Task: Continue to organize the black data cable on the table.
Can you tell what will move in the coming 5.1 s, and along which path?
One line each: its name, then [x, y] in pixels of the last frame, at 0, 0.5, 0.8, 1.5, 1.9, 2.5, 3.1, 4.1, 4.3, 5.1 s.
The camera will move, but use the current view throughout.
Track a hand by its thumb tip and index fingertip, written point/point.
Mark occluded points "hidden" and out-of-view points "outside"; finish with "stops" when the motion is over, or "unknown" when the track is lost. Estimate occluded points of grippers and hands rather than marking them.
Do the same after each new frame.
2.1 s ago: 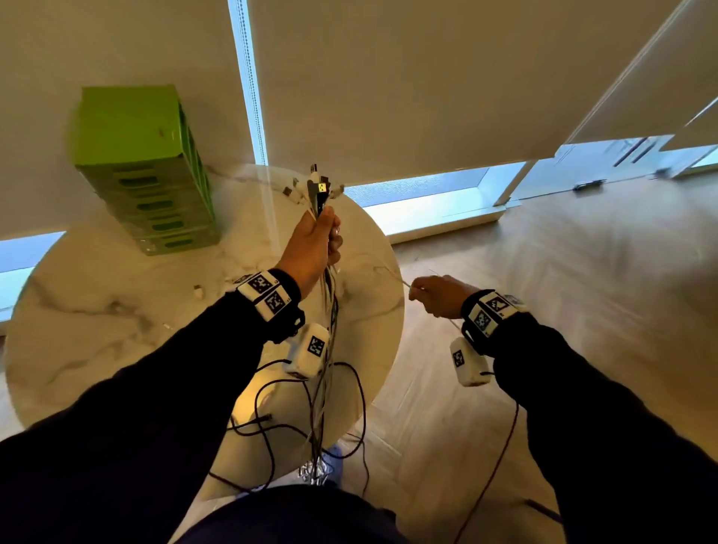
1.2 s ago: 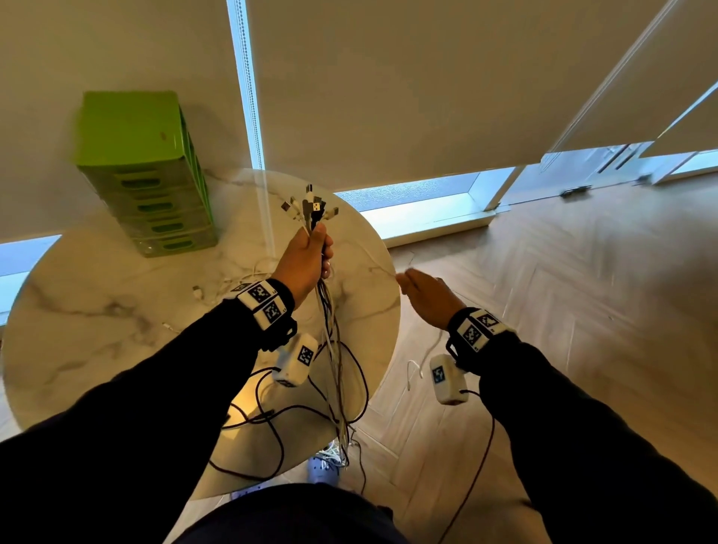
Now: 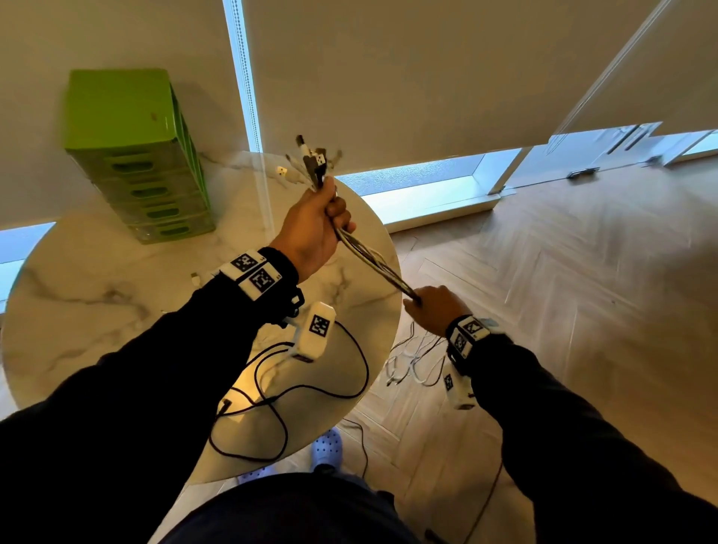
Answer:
bundle of white and black data cables: [361, 251] [345, 282] [315, 285] [207, 344] [213, 359] [213, 327] [196, 345] [222, 326] [219, 325] [146, 325]
white data cable: hidden hidden hidden hidden hidden [243, 270] [202, 289] [214, 287] [208, 285] [187, 278]
left hand: [330, 181]/[332, 198] [332, 210]/[322, 217] [302, 231]/[292, 240] [154, 282]/[134, 289] [155, 301]/[136, 308] [178, 263]/[161, 268] [156, 291]/[140, 293] [147, 242]/[168, 253] [143, 245]/[165, 250] [3, 216]/[34, 227]
right hand: [405, 299]/[416, 313] [345, 356]/[359, 343] [310, 301]/[321, 306] [219, 313]/[231, 336] [271, 361]/[265, 367] [249, 256]/[253, 259] [201, 284]/[204, 278] [159, 255]/[159, 256] [159, 258]/[163, 255] [225, 283]/[238, 292]

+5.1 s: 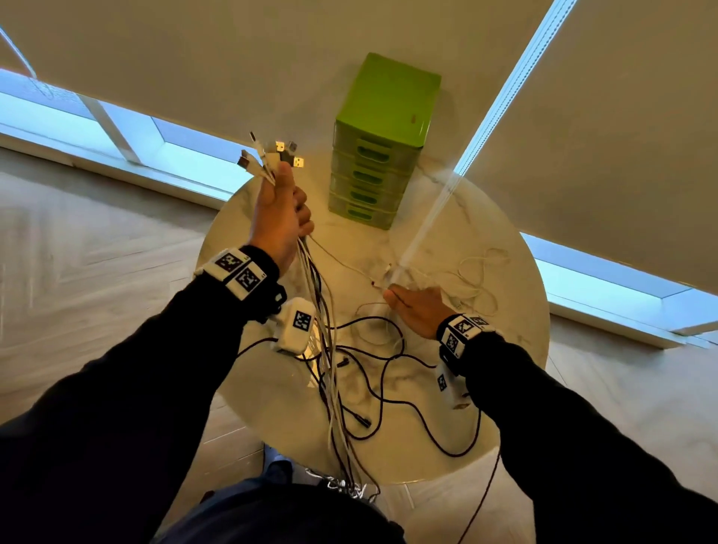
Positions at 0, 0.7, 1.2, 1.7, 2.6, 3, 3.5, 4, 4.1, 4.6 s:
bundle of white and black data cables: [319, 303] [328, 291] [285, 275] [306, 302] [294, 282] [404, 316] [513, 404] [520, 420] stops
white data cable: [365, 277] [333, 247] [347, 235] [353, 233] [338, 219] [448, 292] [584, 397] [587, 422] [592, 425] [559, 419]
left hand: [283, 165]/[296, 183] [303, 195]/[320, 217] [268, 159]/[282, 175] [338, 211]/[341, 213] [295, 182]/[305, 183] [451, 231]/[453, 254] [605, 331]/[598, 355] [585, 364]/[593, 370] [571, 368]/[590, 373] [583, 348]/[591, 359]
right hand: [385, 294]/[387, 305] [336, 255]/[344, 271] [387, 251]/[392, 259] [342, 224]/[342, 232] [366, 226]/[374, 238] [436, 340]/[449, 339] [556, 403]/[553, 415] [594, 437]/[593, 452] [603, 447]/[601, 463] [544, 450]/[558, 403]

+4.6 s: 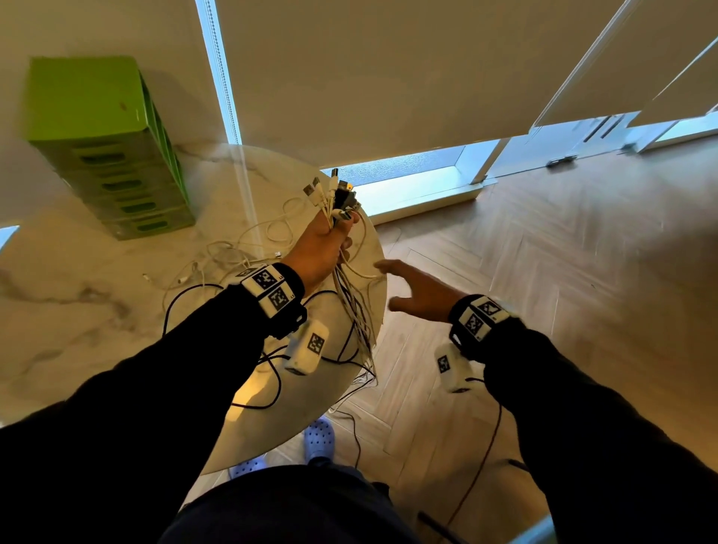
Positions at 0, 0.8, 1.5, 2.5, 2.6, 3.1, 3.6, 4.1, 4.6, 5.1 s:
bundle of white and black data cables: [346, 289] [330, 273] [356, 237] [219, 305] [213, 307] [225, 309] [236, 291] [238, 300] [242, 305] [249, 295]
white data cable: [368, 273] [379, 287] hidden hidden hidden hidden hidden hidden hidden hidden
white data cable: hidden hidden hidden [263, 238] [263, 238] [248, 252] [225, 213] [231, 231] [234, 206] [218, 243]
left hand: [350, 213]/[359, 218] [316, 198]/[318, 209] [333, 185]/[334, 198] [168, 205]/[161, 219] [171, 212]/[162, 225] [197, 233]/[191, 245] [225, 219]/[227, 217] [222, 236]/[224, 243] [218, 240]/[222, 234] [199, 211]/[218, 225]
right hand: [385, 303]/[378, 265] [393, 326]/[403, 292] [376, 259]/[383, 274] [251, 295]/[278, 310] [261, 280]/[280, 287] [257, 263]/[249, 256] [221, 207]/[222, 201] [214, 232]/[214, 227] [245, 173]/[249, 179] [212, 226]/[206, 229]

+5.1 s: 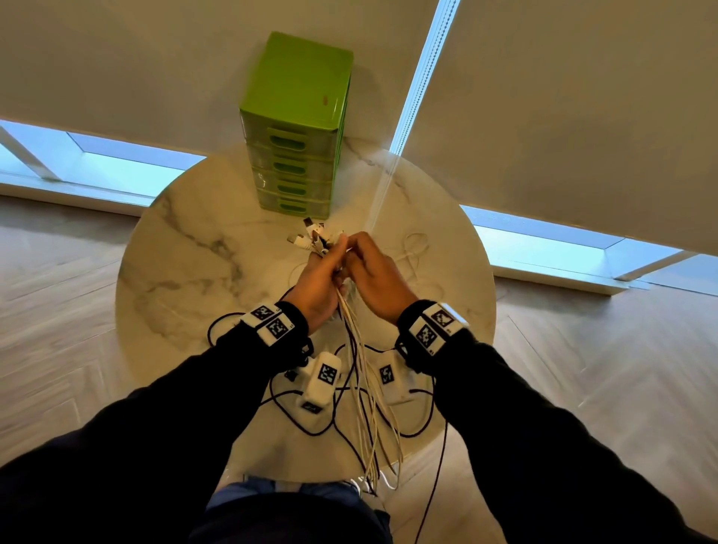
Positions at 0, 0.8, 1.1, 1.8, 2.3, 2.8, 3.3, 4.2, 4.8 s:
bundle of white and black data cables: [352, 334] [309, 307] [304, 320] [299, 303] [307, 320] [298, 317] [266, 307] [239, 314] [278, 326]
white data cable: [350, 275] [351, 300] [338, 243] [331, 280] [322, 219] [318, 268] [330, 267] [322, 249] [311, 260]
left hand: [347, 234]/[355, 249] [269, 185]/[279, 213] [307, 217]/[313, 243] [266, 191]/[276, 209] [304, 219]/[317, 230] [283, 208]/[290, 222] [245, 185]/[246, 204] [234, 192]/[242, 206] [293, 218]/[295, 244]
right hand: [351, 251]/[344, 251] [370, 306]/[376, 318] [356, 243]/[360, 256] [359, 299]/[367, 315] [330, 228]/[333, 246] [327, 274]/[335, 292] [379, 281]/[383, 288] [367, 264]/[375, 289] [308, 274]/[323, 284]

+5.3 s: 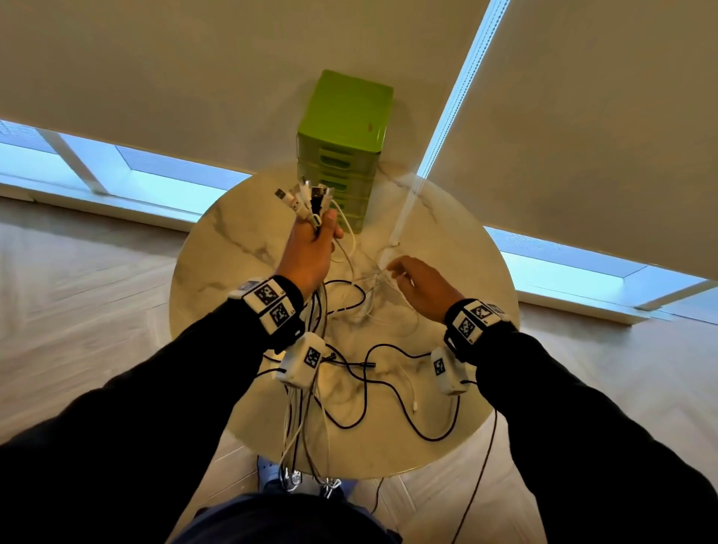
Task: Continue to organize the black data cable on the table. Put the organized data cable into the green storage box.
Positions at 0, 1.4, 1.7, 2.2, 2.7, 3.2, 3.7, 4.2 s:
bundle of white and black data cables: [315, 312] [480, 374] [500, 379] [480, 362] [496, 371] [490, 336] [381, 337] [357, 344]
white data cable: [353, 258] [570, 386] [530, 392] [547, 347] hidden hidden hidden hidden
left hand: [328, 208]/[337, 223] [541, 305]/[533, 316] [543, 309]/[533, 326] [507, 283]/[503, 308] [559, 321]/[537, 343] [507, 274]/[500, 287] [407, 245]/[397, 260] [368, 253]/[356, 270]
right hand: [397, 278]/[389, 275] [575, 403]/[561, 410] [526, 420]/[544, 379] [550, 354]/[541, 367] [454, 390]/[452, 363] [501, 378]/[516, 397] [370, 413]/[408, 418] [413, 373]/[390, 372]

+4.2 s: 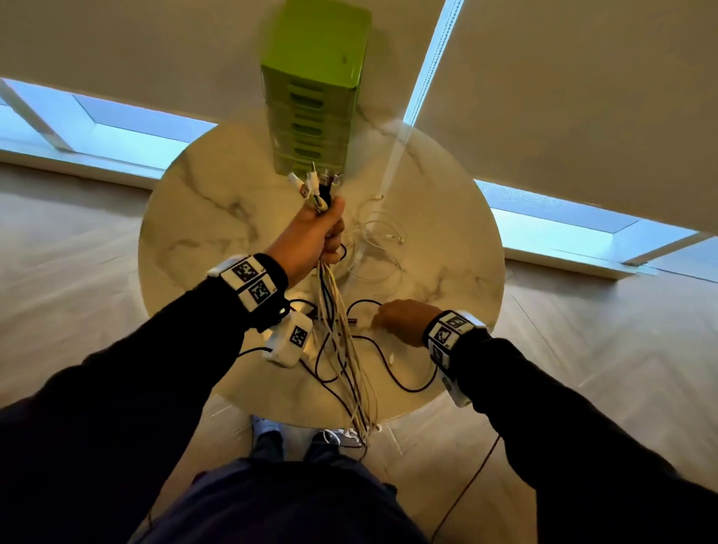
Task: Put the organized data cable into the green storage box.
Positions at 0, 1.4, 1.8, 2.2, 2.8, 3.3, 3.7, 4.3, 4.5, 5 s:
bundle of white and black data cables: [331, 297] [336, 294] [321, 290] [287, 271] [292, 284] [281, 268] [282, 265] [277, 264] [264, 258] [280, 282]
thin white data cable: [376, 233] [357, 214] [342, 243] [337, 237] [317, 215] [319, 209] [331, 182] [306, 209] [309, 226] [314, 200]
left hand: [341, 200]/[328, 218] [348, 196]/[339, 218] [310, 183]/[316, 203] [269, 147]/[266, 178] [307, 194]/[315, 202] [262, 143]/[287, 172] [296, 162]/[300, 180] [262, 151]/[285, 179] [241, 141]/[246, 161] [300, 187]/[311, 206]
right hand: [394, 327]/[372, 327] [349, 224]/[347, 228] [345, 252]/[353, 274] [364, 250]/[377, 272] [323, 194]/[328, 229] [355, 242]/[363, 260] [354, 198]/[364, 227] [337, 237]/[341, 259] [358, 251]/[357, 271] [320, 194]/[325, 216]

